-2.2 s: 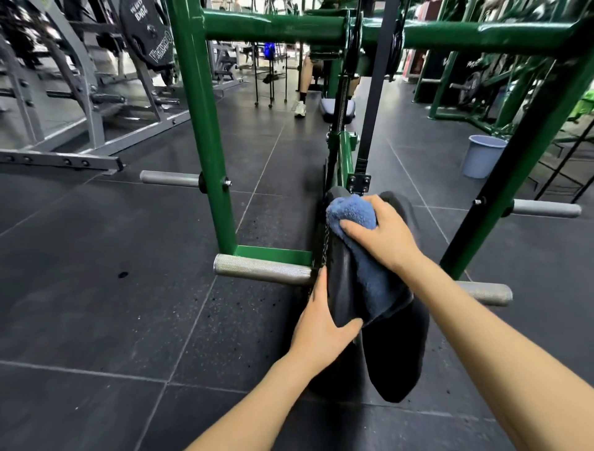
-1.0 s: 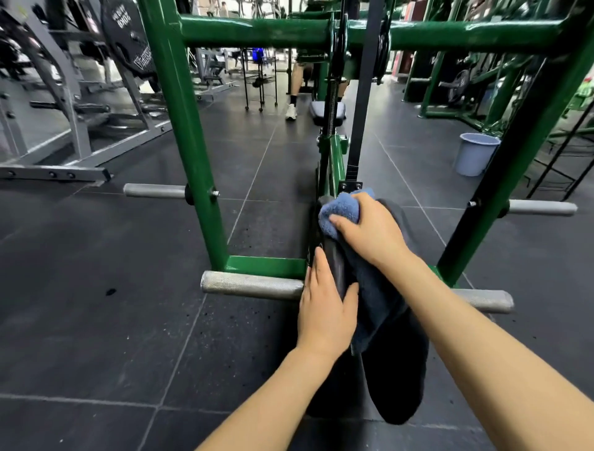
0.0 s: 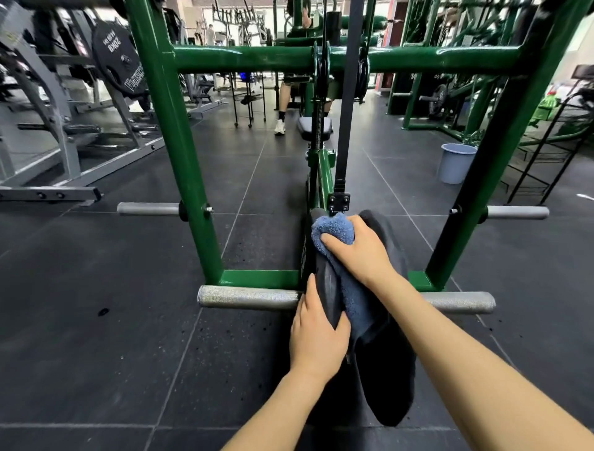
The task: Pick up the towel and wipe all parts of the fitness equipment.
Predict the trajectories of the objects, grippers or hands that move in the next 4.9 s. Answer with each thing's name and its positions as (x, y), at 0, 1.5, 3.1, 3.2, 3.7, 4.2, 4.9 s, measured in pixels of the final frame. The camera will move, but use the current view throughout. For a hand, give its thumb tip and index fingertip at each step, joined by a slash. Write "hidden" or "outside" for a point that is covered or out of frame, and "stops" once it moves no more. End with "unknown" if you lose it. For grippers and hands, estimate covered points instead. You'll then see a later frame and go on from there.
blue towel: (349, 272) (352, 261) (357, 279) (356, 279) (364, 300) (330, 260) (324, 262)
left hand: (347, 309)/(311, 271) (341, 284)/(312, 240) (335, 213)/(317, 217) (335, 217)/(328, 219) (340, 217)/(307, 212) (339, 219)/(337, 219) (344, 221)/(322, 210)
right hand: (324, 237)/(334, 229) (321, 215)/(333, 217) (324, 233)/(340, 231) (323, 233)/(339, 230) (323, 250)/(344, 241) (318, 303)/(308, 271) (319, 278)/(330, 247)

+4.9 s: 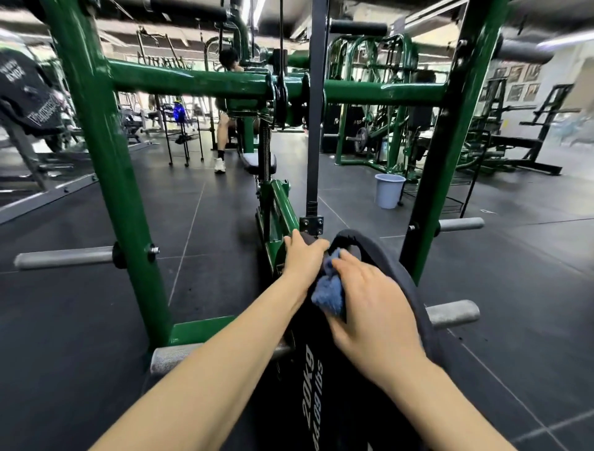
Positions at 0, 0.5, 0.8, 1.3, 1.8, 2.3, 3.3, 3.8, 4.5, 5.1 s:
blue towel: (329, 288) (340, 336) (325, 305) (361, 392) (355, 393) (332, 319) (358, 375) (312, 313) (286, 292) (290, 293)
black Olympia 20 kg weight plate: (320, 352) (314, 353) (314, 353) (314, 358) (312, 356) (313, 353) (311, 352) (306, 361) (307, 344) (302, 337)
left hand: (334, 240)/(301, 233) (317, 240)/(334, 250) (328, 239)/(335, 260) (334, 235)/(338, 270) (322, 239)/(334, 262) (317, 228)/(327, 246) (311, 223)/(331, 236) (294, 264)/(292, 247) (295, 262)/(283, 251) (300, 265)/(285, 256)
right hand: (326, 309)/(332, 270) (343, 356)/(343, 305) (325, 336)/(332, 291) (325, 290)/(330, 280) (329, 311)/(338, 301) (334, 350)/(340, 323) (320, 257)/(333, 249) (316, 328)/(313, 316) (316, 230)/(320, 232) (324, 239)/(315, 261)

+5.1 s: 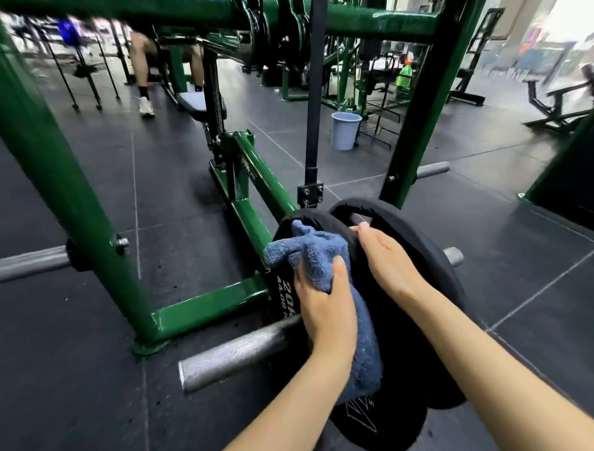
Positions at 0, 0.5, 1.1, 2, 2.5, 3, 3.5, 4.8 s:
blue towel: (329, 284) (325, 284) (341, 334) (312, 409) (346, 392) (365, 353) (350, 398) (344, 375)
black Olympia 20 kg weight plate: (348, 325) (354, 331) (359, 334) (344, 343) (353, 352) (351, 343) (345, 342) (329, 322)
left hand: (339, 254)/(313, 242) (330, 243)/(313, 234) (344, 298)/(327, 291) (331, 423)/(339, 369) (354, 381)/(363, 331) (405, 366)/(312, 313) (377, 434)/(338, 371) (349, 416)/(354, 385)
right hand: (358, 221)/(343, 241) (359, 226)/(348, 243) (365, 230)/(358, 245) (412, 324)/(385, 317) (417, 331)/(417, 363) (422, 332)/(395, 336) (402, 353)/(407, 326) (396, 403)/(440, 378)

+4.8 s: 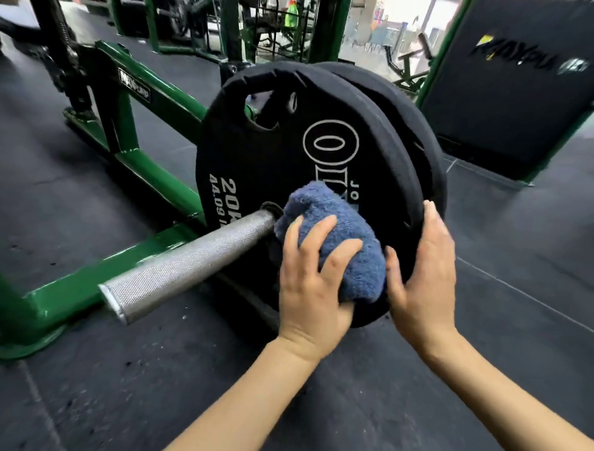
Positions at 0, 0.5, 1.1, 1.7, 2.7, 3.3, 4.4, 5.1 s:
blue towel: (334, 238) (311, 292) (319, 303) (317, 282) (326, 226) (335, 199) (329, 221) (312, 194)
black Olympia 20 kg weight plate: (302, 195) (301, 199) (304, 200) (307, 206) (312, 207) (308, 204) (312, 206) (315, 211)
left hand: (347, 280)/(351, 237) (324, 335)/(341, 296) (327, 347)/(351, 308) (315, 330)/(333, 284) (327, 276)/(342, 218) (345, 256)/(361, 191) (330, 267)/(342, 222) (313, 232)/(322, 181)
right hand: (393, 244)/(428, 203) (396, 269)/(405, 234) (403, 295)/(376, 275) (367, 162)/(385, 118) (326, 80)/(344, 84) (393, 139)/(412, 111) (405, 173)/(397, 172) (371, 146)/(380, 124)

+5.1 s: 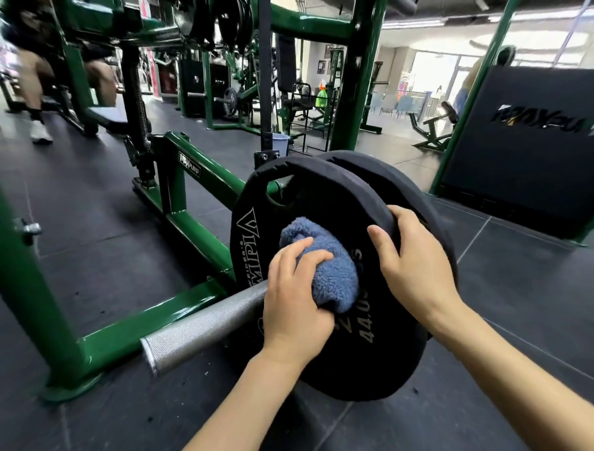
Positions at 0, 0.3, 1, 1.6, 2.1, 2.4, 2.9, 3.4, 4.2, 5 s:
blue towel: (321, 264) (350, 256) (324, 276) (305, 261) (326, 208) (308, 262) (300, 235) (307, 222) (295, 219) (287, 298)
left hand: (322, 299)/(329, 254) (365, 291)/(357, 244) (332, 320)/(332, 274) (313, 289)/(302, 250) (327, 239)/(317, 191) (305, 298)/(309, 252) (299, 264)/(291, 221) (306, 251)/(297, 207) (290, 249)/(284, 208) (257, 273)/(277, 261)
right hand: (372, 225)/(381, 205) (406, 248)/(405, 241) (379, 228)/(392, 217) (373, 220)/(382, 205) (400, 292)/(416, 284) (381, 227)/(390, 201) (386, 232)/(392, 204) (398, 273)/(407, 244) (355, 201)/(364, 172) (282, 285)/(295, 254)

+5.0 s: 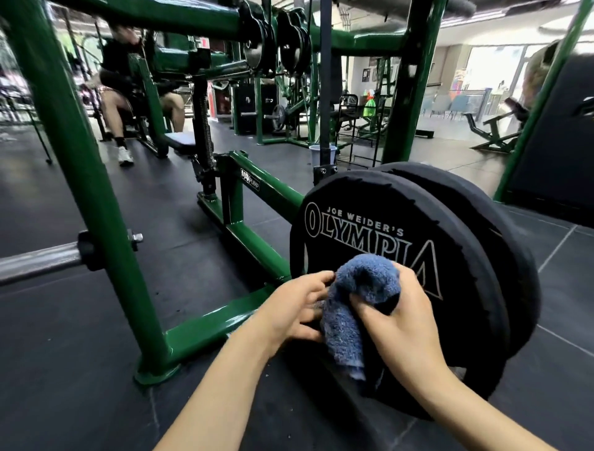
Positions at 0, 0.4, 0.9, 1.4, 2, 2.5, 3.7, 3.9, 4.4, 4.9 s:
blue towel: (356, 305) (327, 288) (334, 294) (303, 272) (299, 273) (312, 270) (291, 286) (299, 289) (267, 299) (240, 300)
left hand: (325, 280)/(341, 270) (291, 297)/(293, 298) (290, 301)/(289, 301) (289, 300)/(279, 308) (268, 313)/(268, 323) (265, 314)/(265, 321) (248, 307)/(254, 325) (250, 309)/(253, 327) (240, 314)/(248, 325) (232, 345)/(227, 349)
right hand: (350, 293)/(363, 264) (317, 311)/(333, 263) (319, 318)/(334, 271) (294, 274)/(308, 251) (290, 277)/(303, 249) (305, 278)/(315, 241) (274, 297)/(315, 266) (293, 304)/(322, 258) (261, 313)/(275, 266) (231, 302)/(247, 267)

